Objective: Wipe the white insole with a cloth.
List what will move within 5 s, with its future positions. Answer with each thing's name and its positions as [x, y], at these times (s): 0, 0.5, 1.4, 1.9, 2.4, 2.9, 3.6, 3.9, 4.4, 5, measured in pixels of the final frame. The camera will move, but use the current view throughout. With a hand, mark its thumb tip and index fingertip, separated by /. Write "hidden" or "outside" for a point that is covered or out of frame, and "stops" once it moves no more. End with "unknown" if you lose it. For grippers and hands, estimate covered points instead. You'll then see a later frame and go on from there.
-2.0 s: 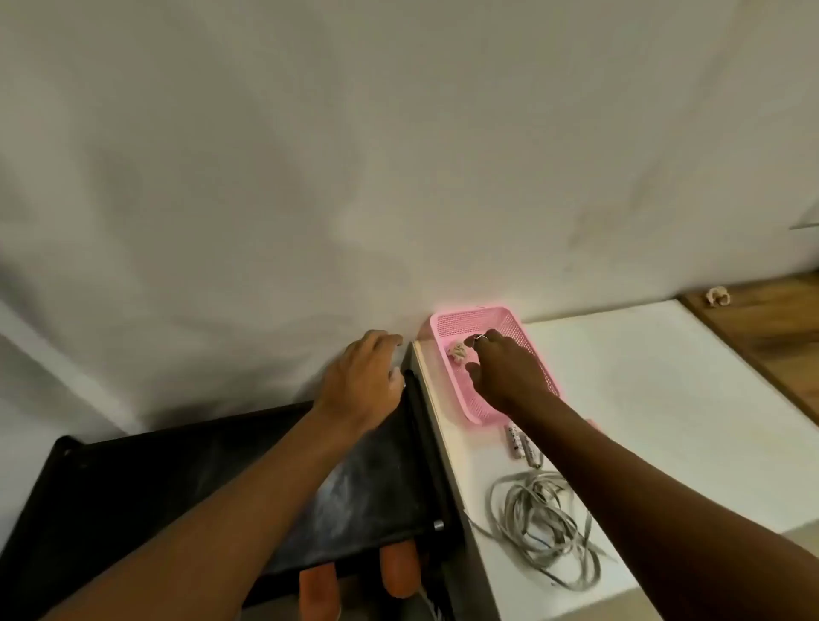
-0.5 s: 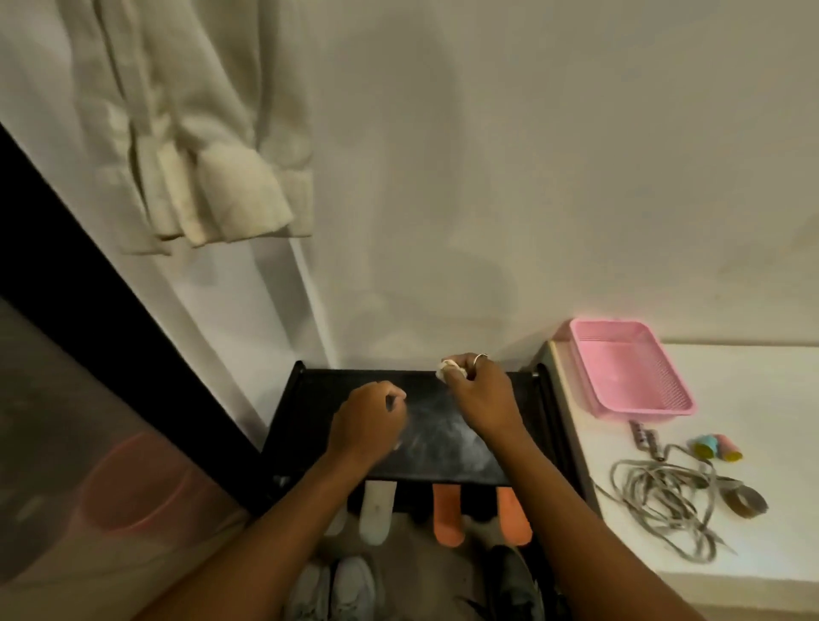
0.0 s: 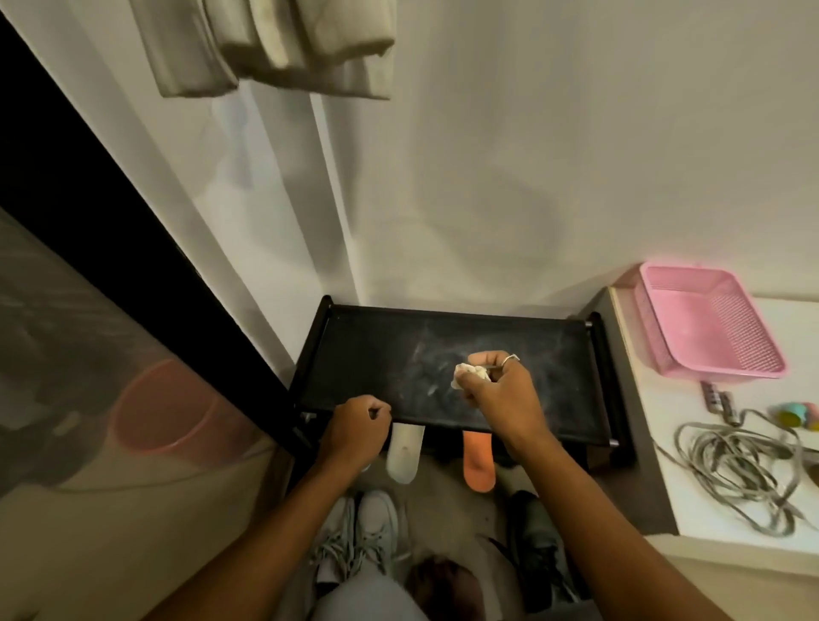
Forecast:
small crumpled white cloth: [468, 375] [449, 366] [450, 373] [448, 373] [441, 400] hidden hidden hidden hidden hidden
white insole: [361, 444] [361, 444] [371, 443] [355, 445] [349, 461] hidden hidden hidden hidden hidden
left hand: [383, 407]/[388, 414] [382, 434]/[385, 450] [359, 436]/[353, 431] [339, 452]/[342, 453] [319, 467]/[332, 462] unknown
right hand: [459, 369]/[469, 364] [439, 364]/[448, 355] [450, 368]/[445, 361] [445, 372]/[444, 365] [436, 394]/[428, 393] unknown

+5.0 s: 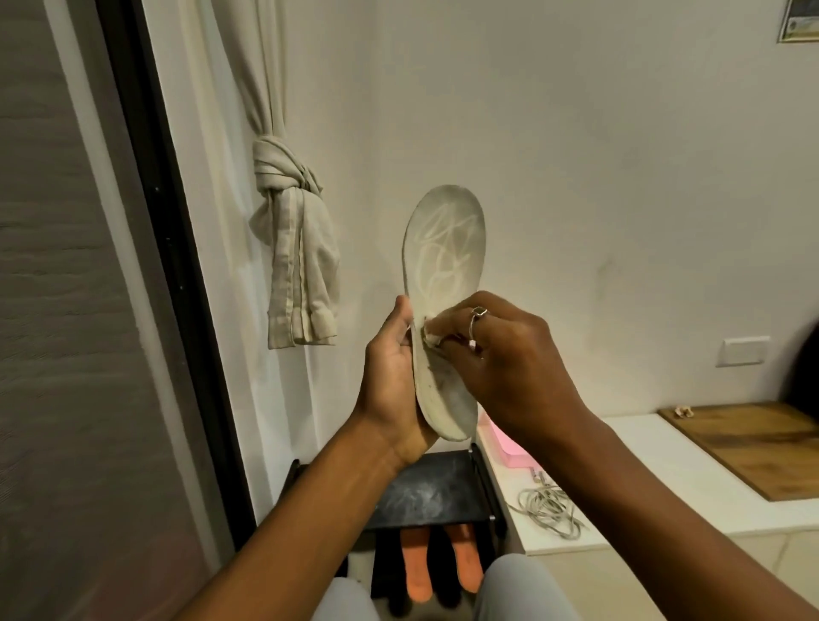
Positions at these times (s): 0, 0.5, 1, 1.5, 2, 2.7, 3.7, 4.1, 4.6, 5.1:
small crumpled white cloth: [431, 338] [424, 363] [425, 355] [424, 355] [430, 354] [432, 372] [464, 348] [462, 333] [431, 330] [445, 343]
white insole: [443, 311] [419, 304] [423, 307] [431, 312] [441, 316] [437, 315] [467, 334] [478, 340] [452, 340] [454, 363]
left hand: [403, 300]/[468, 317] [381, 293]/[445, 299] [384, 295]/[445, 299] [393, 297]/[454, 304] [405, 302]/[466, 309] [398, 298]/[464, 310] [444, 311]/[508, 323] [449, 317]/[505, 325] [416, 314]/[475, 317] [415, 313]/[484, 327]
right hand: [439, 342]/[431, 329] [431, 362]/[427, 360] [434, 356]/[427, 353] [432, 354]/[422, 345] [435, 351]/[428, 343] [436, 371]/[428, 362] [466, 337]/[459, 331] [464, 324]/[454, 310] [434, 346]/[426, 330] [451, 338]/[444, 330]

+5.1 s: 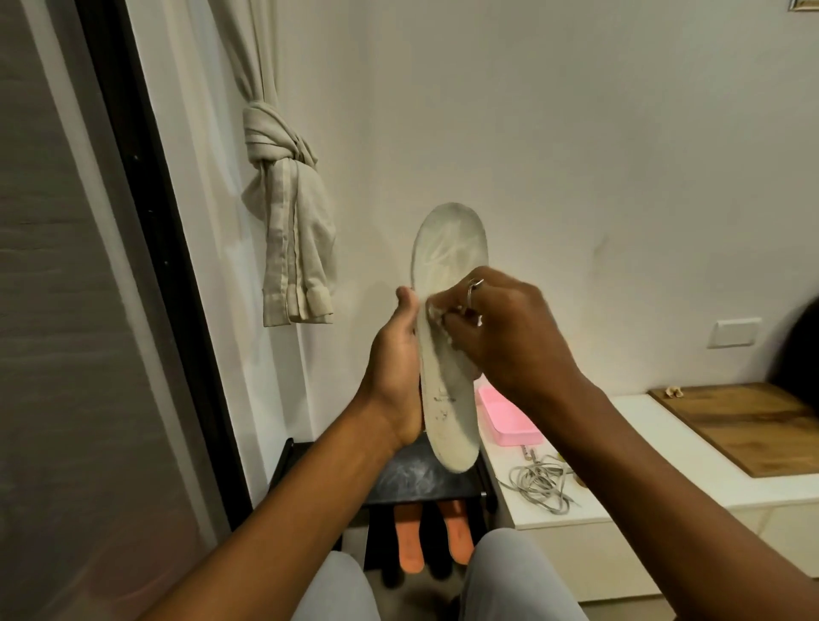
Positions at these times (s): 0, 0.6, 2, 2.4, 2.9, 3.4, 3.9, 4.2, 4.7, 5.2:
small crumpled white cloth: [438, 318] [464, 300] [447, 323] [459, 309] [464, 315] [450, 325] [445, 321] [486, 268] [488, 267] [496, 267]
white insole: [447, 338] [463, 351] [453, 339] [458, 341] [457, 342] [449, 342] [455, 345] [475, 353] [476, 355] [482, 359]
left hand: [406, 286]/[477, 301] [434, 293]/[499, 309] [424, 285]/[485, 300] [427, 287]/[483, 297] [425, 286]/[486, 302] [416, 283]/[480, 305] [423, 286]/[485, 304] [445, 295]/[500, 312] [450, 297]/[500, 309] [461, 303]/[501, 310]
right hand: [444, 313]/[436, 304] [470, 294]/[468, 284] [451, 314]/[445, 305] [466, 299]/[459, 291] [474, 312]/[463, 305] [453, 333]/[446, 318] [445, 307]/[441, 293] [494, 261]/[495, 249] [492, 259]/[495, 251] [503, 259]/[501, 252]

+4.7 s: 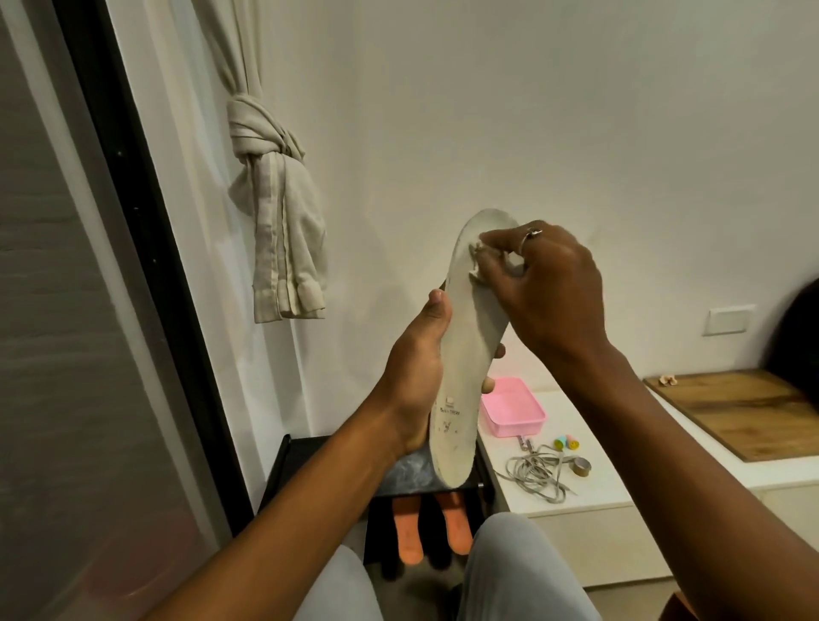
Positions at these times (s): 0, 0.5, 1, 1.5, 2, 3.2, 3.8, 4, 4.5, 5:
small crumpled white cloth: [477, 259] [486, 258] [429, 325] [452, 279] [453, 271] [446, 282] [458, 307] [473, 269] [453, 303] [455, 288]
white insole: [467, 347] [473, 350] [460, 361] [454, 384] [456, 389] [457, 393] [448, 386] [453, 389] [444, 385] [446, 388]
left hand: [440, 289]/[491, 300] [451, 295]/[491, 301] [413, 282]/[473, 285] [409, 285]/[472, 290] [414, 285]/[478, 291] [422, 286]/[482, 296] [411, 282]/[472, 290] [418, 282]/[478, 295] [409, 278]/[472, 291] [415, 280]/[477, 293]
right hand: [482, 250]/[484, 242] [492, 250]/[491, 243] [430, 314]/[425, 295] [452, 277]/[457, 265] [457, 270]/[460, 268] [450, 281]/[448, 279] [461, 303]/[471, 304] [478, 267]/[483, 271] [455, 298]/[467, 299] [456, 278]/[464, 282]

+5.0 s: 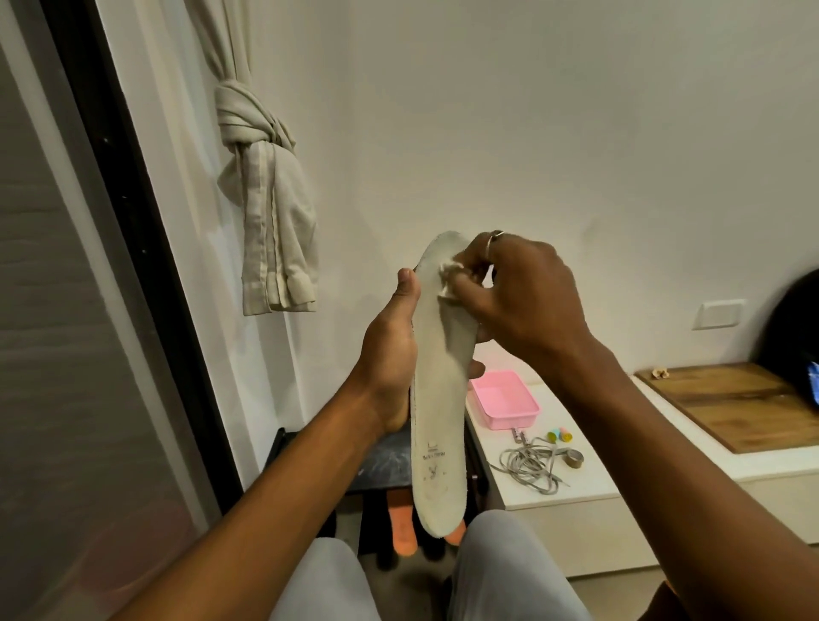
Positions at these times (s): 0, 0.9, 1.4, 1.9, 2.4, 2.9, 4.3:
small crumpled white cloth: [449, 279] [436, 292] [466, 301] [457, 300] [450, 300] [451, 295] [468, 256]
left hand: [409, 271]/[471, 284] [419, 275]/[473, 290] [419, 275]/[474, 288] [418, 276]/[471, 287] [418, 277]/[473, 289] [422, 278]/[474, 288] [414, 268]/[464, 258]
right hand: [451, 269]/[458, 273] [430, 282]/[435, 290] [471, 292]/[477, 297] [461, 291]/[472, 297] [450, 291]/[463, 300] [449, 289]/[462, 297] [473, 249]/[474, 253]

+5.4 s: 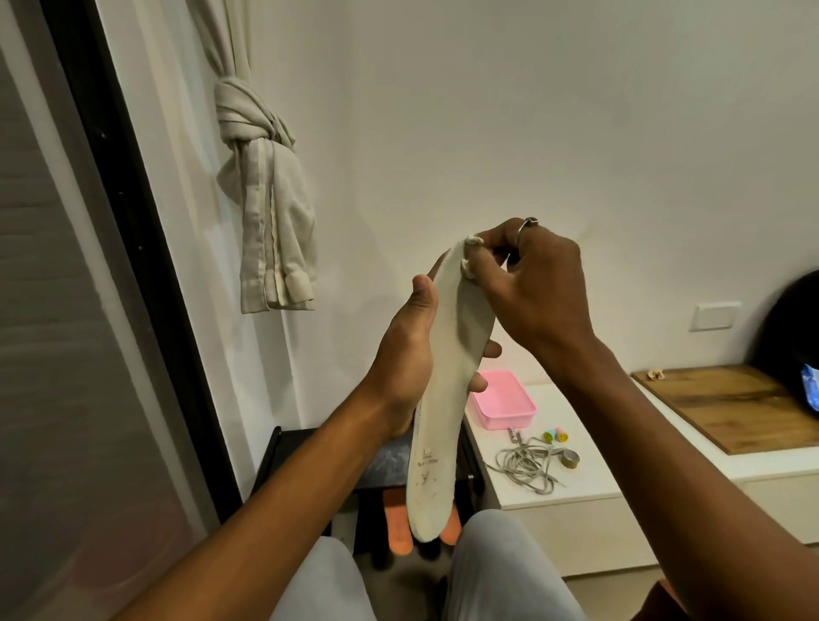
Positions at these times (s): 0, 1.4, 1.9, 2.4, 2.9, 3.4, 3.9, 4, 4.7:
small crumpled white cloth: [470, 256] [443, 310] [435, 299] [446, 279] [469, 287] [431, 305] [479, 262] [473, 269] [446, 291]
left hand: [427, 274]/[475, 272] [420, 273]/[466, 275] [415, 275]/[474, 291] [411, 274]/[471, 283] [419, 276]/[459, 259] [413, 276]/[465, 288] [433, 278]/[468, 259] [425, 272]/[459, 255] [397, 268]/[436, 260]
right hand: [474, 248]/[475, 255] [445, 300]/[458, 307] [433, 297]/[437, 303] [448, 273]/[451, 269] [477, 280]/[485, 285] [427, 290]/[431, 301] [484, 247]/[483, 256] [480, 261]/[478, 269] [458, 289]/[452, 288]

